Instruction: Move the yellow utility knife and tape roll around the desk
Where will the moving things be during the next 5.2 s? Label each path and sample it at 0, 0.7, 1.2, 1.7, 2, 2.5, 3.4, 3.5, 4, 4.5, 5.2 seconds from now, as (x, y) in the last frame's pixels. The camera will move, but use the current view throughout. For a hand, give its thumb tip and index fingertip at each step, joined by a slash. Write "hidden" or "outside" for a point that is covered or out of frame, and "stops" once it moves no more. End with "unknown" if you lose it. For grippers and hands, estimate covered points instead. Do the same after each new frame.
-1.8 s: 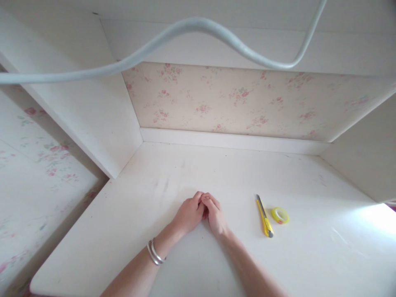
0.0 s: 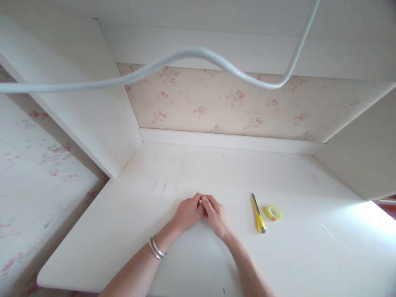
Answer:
yellow utility knife: (258, 214) (255, 207) (188, 179) (168, 174) (171, 172) (171, 172) (171, 172) (171, 172) (171, 172) (171, 172) (170, 164)
yellow tape roll: (273, 211) (273, 211) (233, 195) (186, 188) (183, 191) (192, 195) (178, 178) (177, 179) (170, 161) (174, 163) (166, 160)
yellow tape roll: (273, 216) (273, 216) (233, 200) (185, 191) (182, 194) (192, 198) (181, 182) (181, 182) (173, 178) stops
left hand: (204, 201)/(206, 202) (264, 228)/(262, 223) (187, 188)/(189, 188) (167, 183)/(170, 181) (187, 197)/(186, 188) (192, 203)/(191, 195) (177, 186)/(177, 183) (176, 184)/(176, 181) (172, 165)/(171, 161) (172, 173)/(176, 163) (172, 173)/(173, 162)
right hand: (205, 200)/(200, 203) (274, 220)/(281, 206) (232, 202)/(236, 190) (187, 195)/(188, 181) (190, 200)/(186, 183) (196, 207)/(191, 189) (199, 212)/(200, 199) (199, 213)/(200, 200) (200, 209)/(200, 199) (202, 206)/(201, 198) (203, 206)/(201, 198)

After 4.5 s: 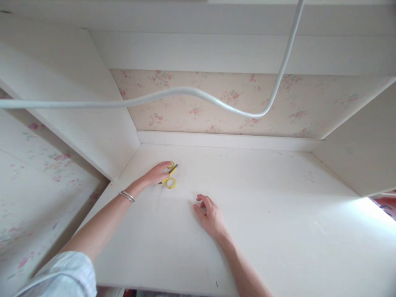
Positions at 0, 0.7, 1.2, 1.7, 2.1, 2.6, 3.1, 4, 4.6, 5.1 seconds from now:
yellow utility knife: (169, 173) (168, 165) (163, 172) stops
yellow tape roll: (171, 165) (163, 162) stops
left hand: (170, 174)/(173, 164) (170, 174)/(171, 163) (176, 178)/(180, 170) (210, 214)/(215, 211) stops
right hand: (197, 206)/(197, 198) (199, 206)/(197, 199) (199, 204)/(197, 198) (193, 212)/(191, 203) (196, 216)/(189, 204) (196, 216)/(189, 203) stops

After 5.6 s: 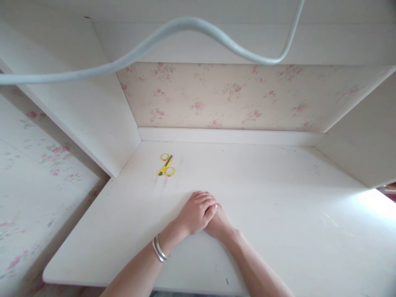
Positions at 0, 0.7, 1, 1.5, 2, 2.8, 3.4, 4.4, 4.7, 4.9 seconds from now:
yellow utility knife: (165, 166) (165, 166) (165, 166) (165, 166) (165, 166) (165, 166) (175, 167) (196, 197) stops
yellow tape roll: (165, 157) (165, 157) (165, 157) (165, 157) (165, 157) (168, 160) (171, 163) (190, 184) (191, 186) (191, 188)
yellow tape roll: (170, 172) (170, 172) (170, 172) (170, 172) (170, 172) (170, 172) (177, 176) (205, 198) (206, 194) (206, 194)
left hand: (216, 206)/(221, 204) (216, 206)/(222, 204) (216, 205)/(222, 204) (216, 206)/(222, 204) (216, 206)/(222, 204) (171, 167)/(175, 161) (174, 173)/(176, 164) (183, 190)/(190, 177) (192, 197)/(194, 182) (193, 198)/(194, 183)
right hand: (201, 211)/(194, 197) (201, 211)/(195, 197) (202, 210)/(195, 198) (201, 211)/(194, 197) (201, 211)/(193, 198) (197, 202)/(192, 201) (200, 198)/(195, 198) (209, 205)/(204, 192) (206, 201)/(207, 188) (207, 201)/(207, 187)

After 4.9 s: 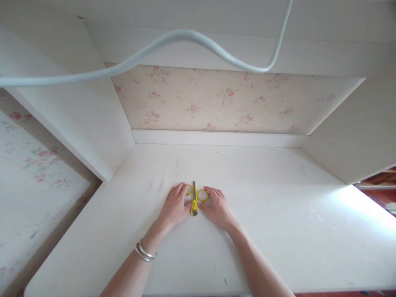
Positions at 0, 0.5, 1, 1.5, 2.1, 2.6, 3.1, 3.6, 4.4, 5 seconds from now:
yellow tape roll: (188, 190) (186, 190) (203, 194) (202, 193) (202, 192) (202, 193) (202, 193) (202, 193) (202, 193) (231, 190)
yellow tape roll: (202, 196) (201, 195) (203, 199) (202, 198) (202, 196) (202, 197) (202, 198) (202, 197) (202, 197) (230, 195)
left hand: (190, 201)/(190, 186) (189, 195)/(188, 184) (204, 201)/(203, 183) (183, 198)/(187, 188) (185, 200)/(190, 190) (186, 200)/(191, 191) (186, 200)/(191, 191) (187, 200)/(191, 191) (188, 198)/(191, 191) (189, 197)/(191, 195)
right hand: (204, 203)/(204, 188) (206, 202)/(205, 190) (215, 200)/(210, 187) (208, 200)/(206, 188) (205, 201)/(205, 189) (206, 200)/(205, 189) (208, 202)/(206, 188) (205, 200)/(206, 189) (204, 202)/(206, 188) (229, 197)/(234, 185)

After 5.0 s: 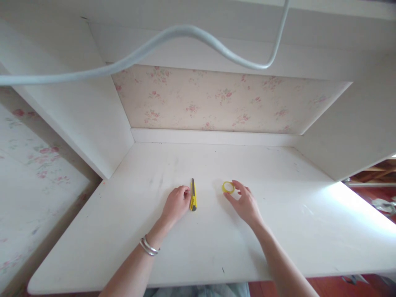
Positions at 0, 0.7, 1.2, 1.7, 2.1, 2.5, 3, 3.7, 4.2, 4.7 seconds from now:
yellow utility knife: (193, 196) (193, 194) (244, 197) (255, 205) stops
yellow tape roll: (228, 186) (263, 197) stops
yellow tape roll: (228, 191) (262, 202) stops
left hand: (188, 193)/(191, 192) (197, 199)/(191, 206) (249, 206)/(239, 206) (272, 216)/(251, 215) (214, 193)/(210, 206) (198, 187)/(199, 199) (200, 187)/(201, 200) (200, 186)/(202, 200) stops
right hand: (227, 193)/(231, 182) (262, 204)/(266, 192) (291, 202)/(295, 197) (293, 201)/(293, 198) (219, 204)/(217, 204) (198, 182)/(197, 195) stops

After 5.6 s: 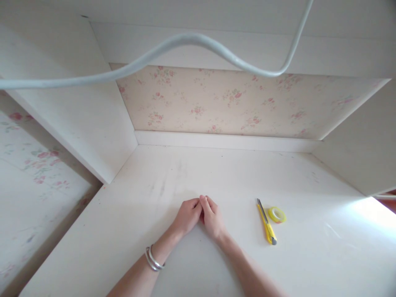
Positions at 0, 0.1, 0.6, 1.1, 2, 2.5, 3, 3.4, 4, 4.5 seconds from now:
yellow utility knife: (267, 222) (267, 222) (267, 222) (267, 222) (267, 222) (267, 222) (267, 222) (267, 222) (251, 218) (194, 188)
yellow tape roll: (277, 214) (277, 214) (277, 214) (277, 214) (277, 214) (277, 214) (277, 214) (277, 214) (263, 216) (202, 197)
yellow tape roll: (276, 219) (276, 219) (276, 219) (276, 219) (276, 219) (276, 219) (276, 219) (276, 219) (263, 221) (202, 201)
left hand: (204, 198)/(208, 212) (203, 198)/(208, 211) (203, 198)/(209, 210) (204, 198)/(209, 211) (204, 198)/(209, 211) (204, 198)/(209, 210) (204, 198)/(207, 212) (206, 200)/(203, 216) (221, 235)/(217, 216) (195, 208)/(201, 195)
right hand: (202, 197)/(201, 210) (202, 197)/(201, 210) (202, 197)/(201, 210) (202, 197)/(201, 210) (201, 197)/(202, 210) (201, 197)/(201, 210) (202, 196)/(201, 209) (230, 216)/(226, 211) (259, 219)/(259, 206) (201, 203)/(206, 187)

